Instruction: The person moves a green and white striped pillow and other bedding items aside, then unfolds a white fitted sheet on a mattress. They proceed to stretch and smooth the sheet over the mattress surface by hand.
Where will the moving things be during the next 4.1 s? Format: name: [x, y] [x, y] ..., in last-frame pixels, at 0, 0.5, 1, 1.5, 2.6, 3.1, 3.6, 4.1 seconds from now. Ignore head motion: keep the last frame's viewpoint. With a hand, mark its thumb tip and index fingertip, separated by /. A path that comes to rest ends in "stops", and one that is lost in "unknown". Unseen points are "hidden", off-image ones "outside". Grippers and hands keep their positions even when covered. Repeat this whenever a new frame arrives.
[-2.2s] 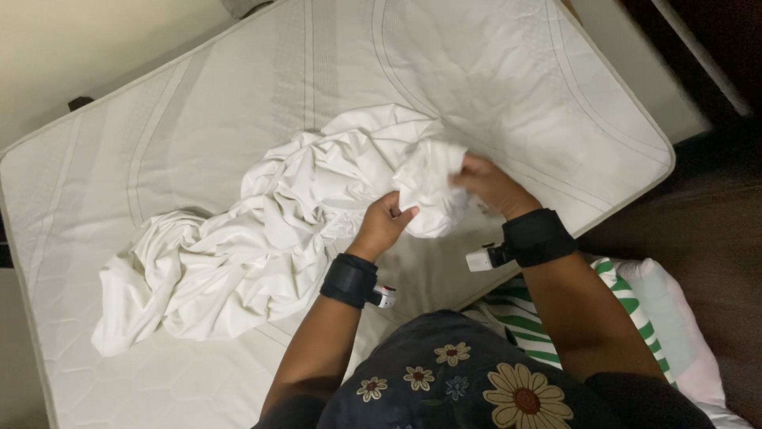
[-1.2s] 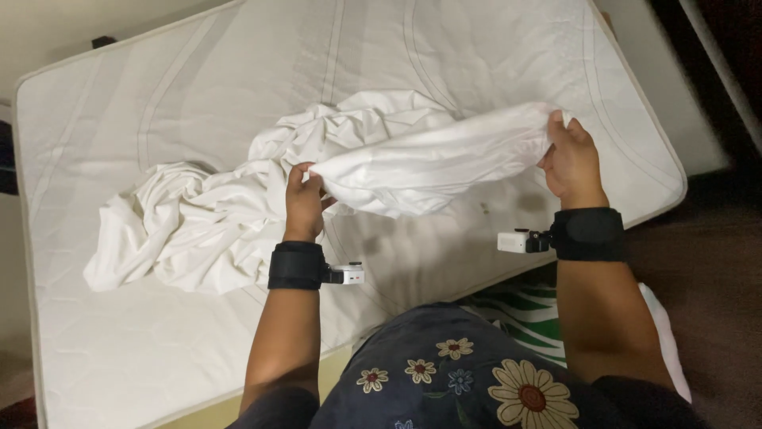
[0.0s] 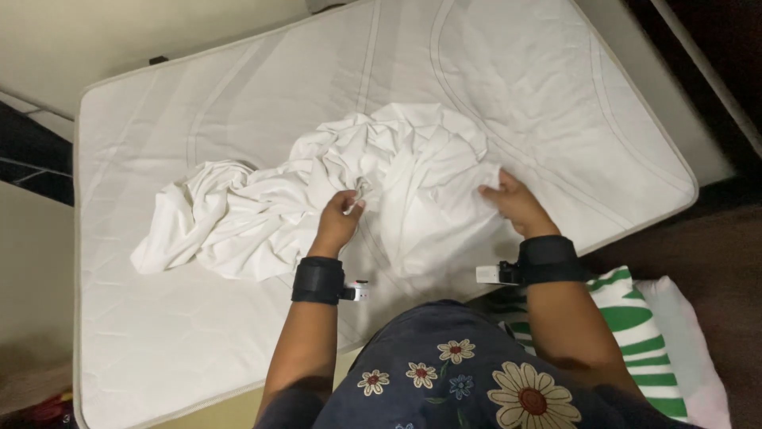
white fitted sheet: [321, 197] [316, 201] [313, 202] [353, 182] [335, 183] [327, 190] [319, 190] [318, 196]
left hand: [364, 202]/[355, 194] [429, 244]/[426, 252] [426, 245]/[417, 251] [435, 204]/[431, 194] [450, 199]/[442, 210] [452, 225]/[449, 225] [407, 198]/[404, 200] [414, 238]/[408, 233]
right hand: [483, 186]/[484, 175] [430, 285]/[423, 273] [444, 186]/[431, 208] [493, 101]/[498, 74] [462, 198]/[457, 193] [454, 188]/[438, 162] [445, 246]/[429, 250] [450, 244]/[421, 238]

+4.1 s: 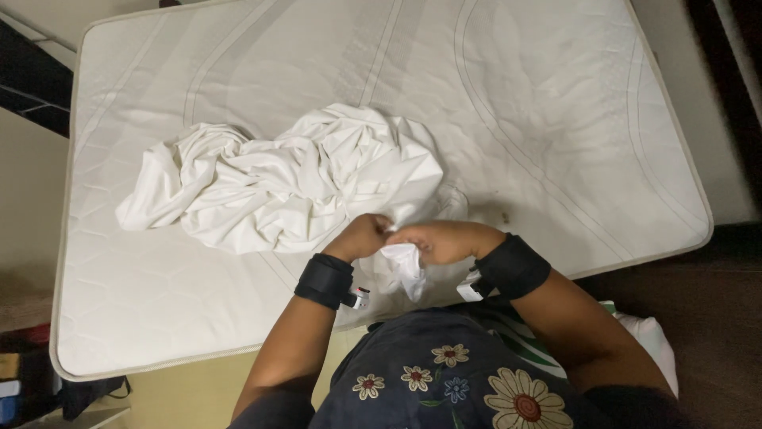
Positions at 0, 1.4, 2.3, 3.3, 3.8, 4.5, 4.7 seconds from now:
white fitted sheet: [298, 185] [311, 177] [341, 156] [305, 187] [312, 180] [303, 191] [320, 197]
left hand: [393, 240]/[390, 233] [367, 209]/[355, 192] [328, 168]/[315, 172] [351, 171]/[358, 189] [359, 164]/[352, 175] [422, 222]/[429, 205] [404, 214]/[398, 195]
right hand: [424, 258]/[395, 246] [453, 118]/[445, 97] [553, 75]/[555, 57] [451, 201]/[441, 189] [511, 151]/[512, 151] [446, 225]/[432, 216] [520, 187]/[509, 183]

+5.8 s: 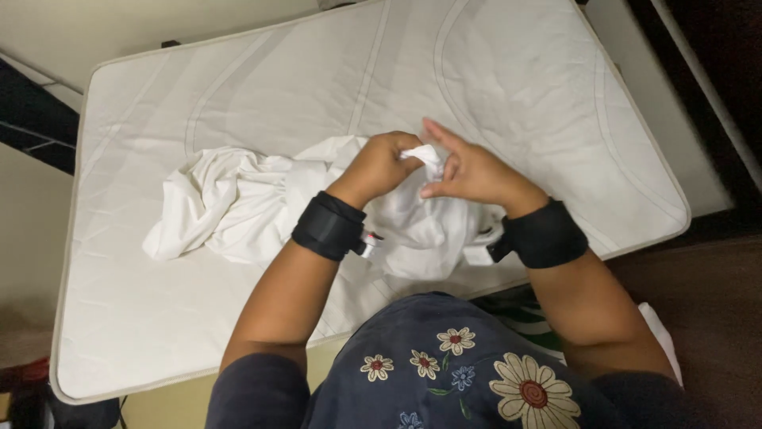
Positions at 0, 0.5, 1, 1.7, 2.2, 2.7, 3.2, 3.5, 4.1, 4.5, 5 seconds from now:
white fitted sheet: [310, 197] [319, 203] [314, 196] [302, 211] [338, 215] [349, 86] [349, 167] [348, 171] [355, 175] [377, 179] [414, 128]
left hand: [418, 163]/[423, 152] [363, 191]/[345, 183] [407, 220]/[394, 218] [324, 222]/[307, 231] [296, 194]/[298, 200] [140, 32]/[136, 17] [232, 266]/[235, 268] [285, 244]/[263, 241] [455, 226]/[454, 218] [430, 210]/[421, 186] [306, 66]/[294, 75]
right hand: [430, 190]/[432, 125] [468, 207]/[472, 204] [460, 191]/[460, 186] [431, 238]/[421, 237] [488, 205]/[485, 197] [564, 59]/[554, 39] [485, 200]/[501, 183] [467, 198]/[471, 197] [469, 222]/[469, 212] [641, 164]/[639, 155] [600, 87]/[609, 88]

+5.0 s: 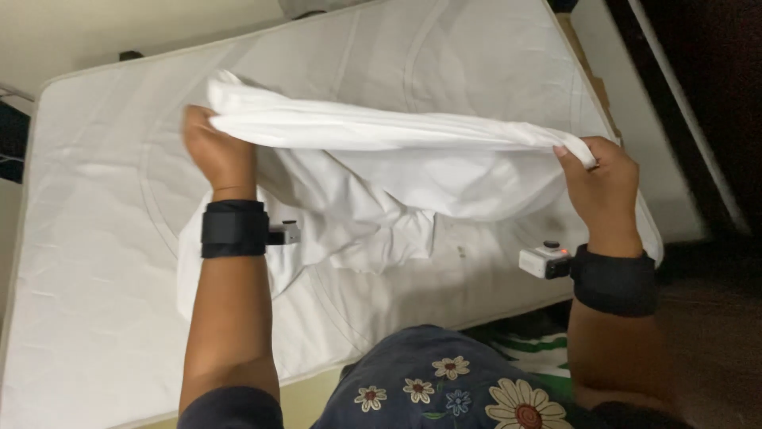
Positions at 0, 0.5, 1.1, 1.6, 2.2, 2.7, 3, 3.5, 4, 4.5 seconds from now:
white fitted sheet: [357, 185] [301, 220] [289, 225] [307, 220] [296, 227] [296, 227] [300, 227] [269, 239] [285, 232] [307, 223]
left hand: [241, 112]/[228, 123] [333, 216]/[297, 168] [333, 167]/[346, 157] [283, 147]/[293, 144] [368, 231]/[371, 197] [335, 195]/[346, 186] [328, 194]/[346, 188] [383, 230]/[393, 220] [420, 254]/[420, 245] [419, 250]/[409, 240]
right hand: [558, 148]/[568, 147] [426, 183]/[431, 176] [405, 240]/[421, 224] [470, 167]/[460, 156] [453, 184]/[440, 168] [459, 180]/[453, 171] [460, 198]/[457, 189] [385, 282]/[381, 203] [427, 252]/[426, 242] [459, 230]/[453, 219]

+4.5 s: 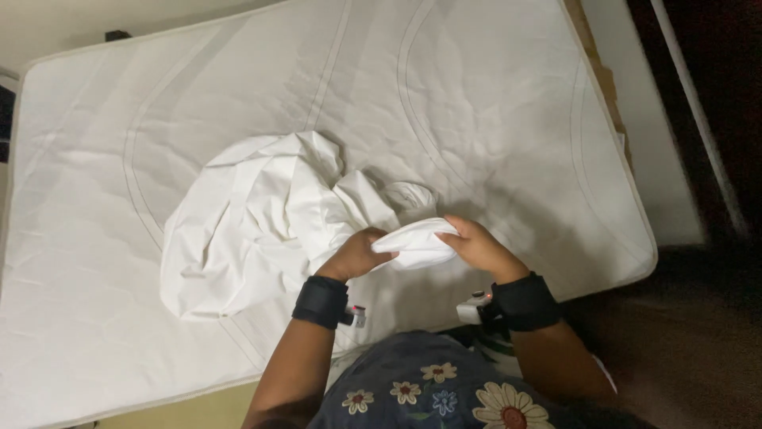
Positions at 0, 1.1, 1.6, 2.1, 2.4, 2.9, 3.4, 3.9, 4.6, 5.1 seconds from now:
white fitted sheet: [280, 226] [276, 234] [331, 166] [361, 151] [375, 143] [398, 139] [413, 136] [415, 136] [397, 141] [392, 145]
left hand: [394, 256]/[387, 245] [365, 258]/[364, 255] [362, 92]/[365, 60] unknown
right hand: [436, 237]/[432, 224] [410, 262]/[407, 251] [436, 121]/[444, 104] unknown

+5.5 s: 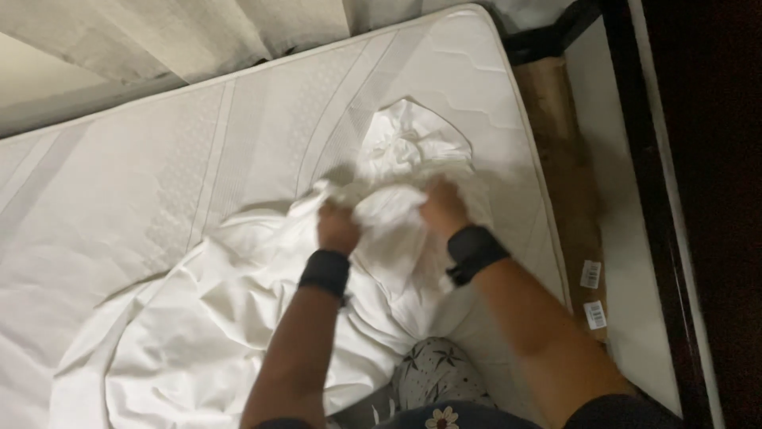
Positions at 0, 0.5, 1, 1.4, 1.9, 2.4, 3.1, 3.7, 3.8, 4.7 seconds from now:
white fitted sheet: [292, 292] [268, 306] [378, 211] [361, 230] [326, 227] [304, 150] [363, 122] [402, 179] [403, 169] [392, 173]
left hand: [355, 226]/[349, 214] [371, 244]/[367, 243] [377, 37]/[374, 25] [377, 75]/[384, 59] [366, 80]/[389, 61] [318, 28]/outside [329, 32]/[339, 5] [373, 94]/[362, 85] [372, 94]/[358, 87] [362, 102]/[357, 80]
right hand: [412, 214]/[424, 194] [425, 271]/[430, 262] [515, 32]/[506, 4] [492, 97]/[494, 81] [336, 131]/[382, 54] outside [531, 4]/outside [533, 100]/[543, 94] [538, 84]/[546, 80] [519, 136]/[521, 130]

